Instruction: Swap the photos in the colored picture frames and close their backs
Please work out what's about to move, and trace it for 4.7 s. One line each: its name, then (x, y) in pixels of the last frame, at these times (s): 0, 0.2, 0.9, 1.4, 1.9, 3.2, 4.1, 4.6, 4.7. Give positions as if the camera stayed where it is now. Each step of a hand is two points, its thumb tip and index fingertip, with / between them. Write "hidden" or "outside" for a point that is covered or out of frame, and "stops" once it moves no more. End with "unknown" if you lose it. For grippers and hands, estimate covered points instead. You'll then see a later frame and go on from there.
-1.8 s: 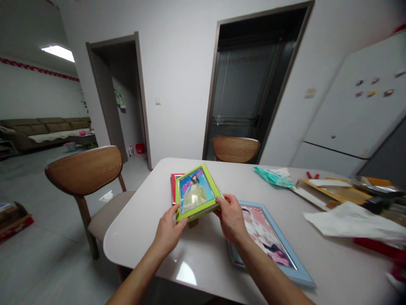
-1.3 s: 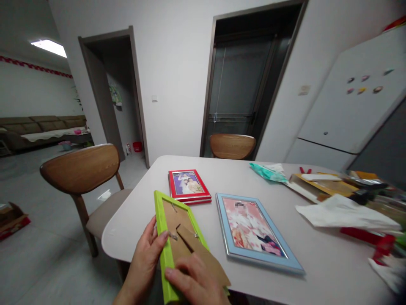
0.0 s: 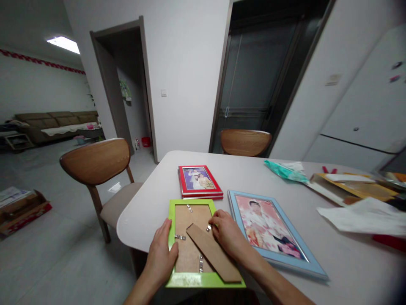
green picture frame: (199, 240) (199, 240) (201, 240) (202, 238) (201, 238) (208, 240) (209, 232) (209, 232) (208, 235)
light brown backing board with stand: (199, 237) (197, 238) (199, 238) (201, 236) (200, 235) (160, 225) (150, 229) stops
left hand: (174, 241)/(171, 220) (174, 241)/(171, 220) (176, 243)/(175, 221) (177, 239)/(176, 219) (177, 240)/(176, 219) (151, 224)/(152, 217) (221, 263)/(208, 225) (225, 267)/(208, 225) (224, 270)/(207, 227)
right hand: (214, 225)/(209, 227) (199, 229)/(194, 231) (193, 211)/(192, 214) (191, 208)/(188, 209) (204, 267)/(200, 267) (215, 221)/(213, 210) (227, 213)/(229, 194) (224, 214)/(225, 197) (224, 216)/(224, 200)

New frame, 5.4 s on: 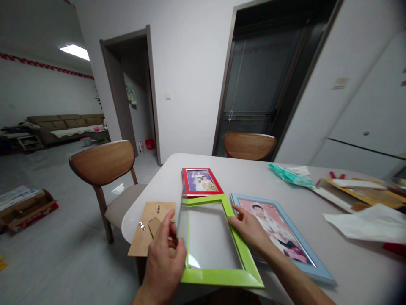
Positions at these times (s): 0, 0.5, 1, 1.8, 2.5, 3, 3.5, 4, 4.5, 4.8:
light brown backing board with stand: (154, 226) (154, 226) (154, 226) (154, 226) (154, 226) (154, 226) (154, 226) (154, 226) (154, 225) (169, 226)
photo of woman in yellow dress with white backing sheet: (180, 216) (173, 235) (175, 234) (187, 207) (214, 240) (212, 238) stops
left hand: (179, 240)/(174, 214) (154, 252)/(152, 233) (162, 266)/(167, 238) (178, 232)/(180, 216) (191, 259)/(191, 236) (201, 272)/(197, 243) (210, 282)/(203, 244) (192, 268)/(193, 240) (138, 250)/(142, 234) (157, 254)/(160, 235)
right hand: (228, 218)/(226, 206) (229, 226)/(226, 217) (197, 230)/(193, 222) (207, 211)/(200, 210) (227, 227)/(217, 212) (227, 220)/(222, 207) (230, 215)/(225, 207) (224, 220)/(220, 212) (160, 257)/(161, 236) (191, 255)/(181, 232)

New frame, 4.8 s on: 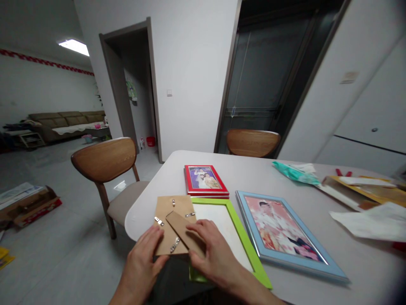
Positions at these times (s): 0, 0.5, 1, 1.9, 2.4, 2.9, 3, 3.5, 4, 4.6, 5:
green picture frame: (219, 238) (219, 238) (211, 235) (211, 235) (211, 236) stops
light brown backing board with stand: (174, 225) (221, 230) (213, 228) (215, 229) (213, 232) (209, 230) (209, 230) (208, 232) (206, 227) (205, 223) (208, 229)
left hand: (162, 251)/(164, 232) (210, 269)/(210, 247) (210, 293)/(208, 267) (204, 289)/(202, 267) (205, 288)/(202, 267) (206, 287)/(202, 267) (205, 289)/(202, 269) (203, 290)/(201, 267) (202, 291)/(201, 269) (202, 289)/(200, 269) (202, 290)/(201, 255)
right hand: (196, 253)/(186, 230) (243, 262)/(233, 248) (221, 260)/(212, 256) (228, 231)/(223, 231) (215, 232)/(209, 230) (194, 231)/(190, 235) (193, 232)/(190, 236) (204, 213)/(205, 218) (199, 208)/(198, 210) (197, 205)/(199, 208) (199, 201)/(201, 202)

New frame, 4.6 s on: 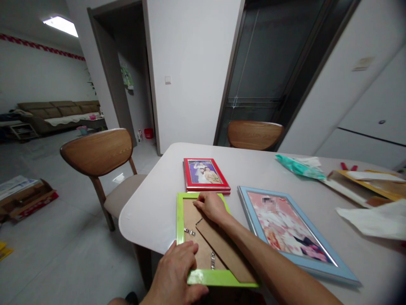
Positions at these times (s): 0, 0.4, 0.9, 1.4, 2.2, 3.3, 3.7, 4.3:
green picture frame: (209, 236) (207, 237) (210, 233) (260, 218) (289, 222) (291, 227) stops
red picture frame: (206, 173) (206, 173) (206, 173) (206, 173) (206, 173) (204, 230) (210, 235) (209, 235)
photo of woman in yellow dress with white backing sheet: hidden hidden hidden (265, 217) (289, 221) (291, 225) stops
brown backing board with stand: hidden hidden hidden hidden hidden (209, 224) (210, 232) (208, 233)
left hand: (201, 294)/(199, 273) (200, 295)/(200, 256) (205, 283)/(201, 268) unknown
right hand: (196, 201)/(198, 204) (197, 197)/(200, 198) (238, 203)/(230, 197) (277, 218)/(258, 202) (279, 200)/(273, 190) (226, 278)/(213, 248) (186, 280)/(177, 263) (226, 236)/(222, 237)

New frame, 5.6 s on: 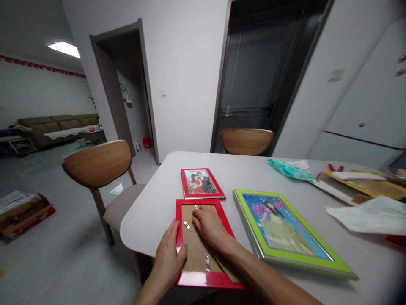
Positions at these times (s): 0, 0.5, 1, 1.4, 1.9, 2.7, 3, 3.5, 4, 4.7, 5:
red picture frame: (206, 241) (207, 241) (207, 241) (208, 241) (210, 243) (213, 236) (219, 232) (214, 239) stops
brown backing board with stand: (204, 238) (205, 239) (206, 239) (207, 241) (165, 230) (155, 233) (144, 229) stops
purple wedding photo with cream backing card: (207, 177) (207, 177) (207, 177) (207, 177) (207, 177) (211, 232) (206, 219) (174, 233) (177, 237) (175, 228) (162, 207)
left hand: (183, 243)/(179, 220) (183, 243)/(179, 221) (183, 243)/(180, 221) (185, 242)/(179, 221) (153, 225)/(154, 222) (174, 247)/(171, 227) (215, 237)/(199, 207) (155, 237)/(148, 214) (159, 260)/(162, 231) (169, 254)/(176, 236) (148, 219)/(152, 211)
right hand: (194, 217)/(194, 220) (201, 221)/(195, 212) (207, 258)/(203, 254) (213, 244)/(203, 228) (215, 227)/(211, 214) (230, 219)/(229, 200) (223, 209)/(224, 187) (234, 227)/(226, 211) (229, 230)/(227, 226) (217, 233)/(211, 221) (204, 227)/(197, 220)

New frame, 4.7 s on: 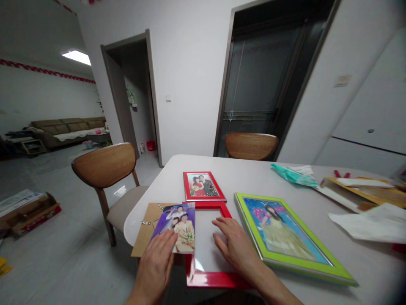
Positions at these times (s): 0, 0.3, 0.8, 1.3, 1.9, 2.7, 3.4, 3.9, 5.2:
red picture frame: (216, 242) (216, 242) (215, 242) (213, 240) (212, 239) (212, 239) (205, 238) stops
brown backing board with stand: (150, 225) (150, 225) (150, 225) (150, 225) (159, 229) (206, 237) (203, 232) (202, 229) (199, 233)
purple wedding photo with cream backing card: (176, 227) (164, 206) (222, 233) (213, 234) (213, 236) hidden hidden hidden hidden
left hand: (170, 252)/(178, 235) (151, 216)/(155, 210) (194, 253)/(189, 231) (207, 295)/(204, 255) (145, 257)/(149, 235) (204, 273)/(204, 248) (203, 287)/(199, 258) (204, 287)/(200, 254) (201, 287)/(197, 266)
right hand: (217, 234)/(212, 223) (204, 227)/(198, 221) (231, 216)/(221, 205) (221, 217)/(220, 218) (170, 248)/(173, 232) (236, 262)/(224, 244) (221, 238)/(214, 231) (222, 232)/(217, 232) (190, 230)/(186, 231)

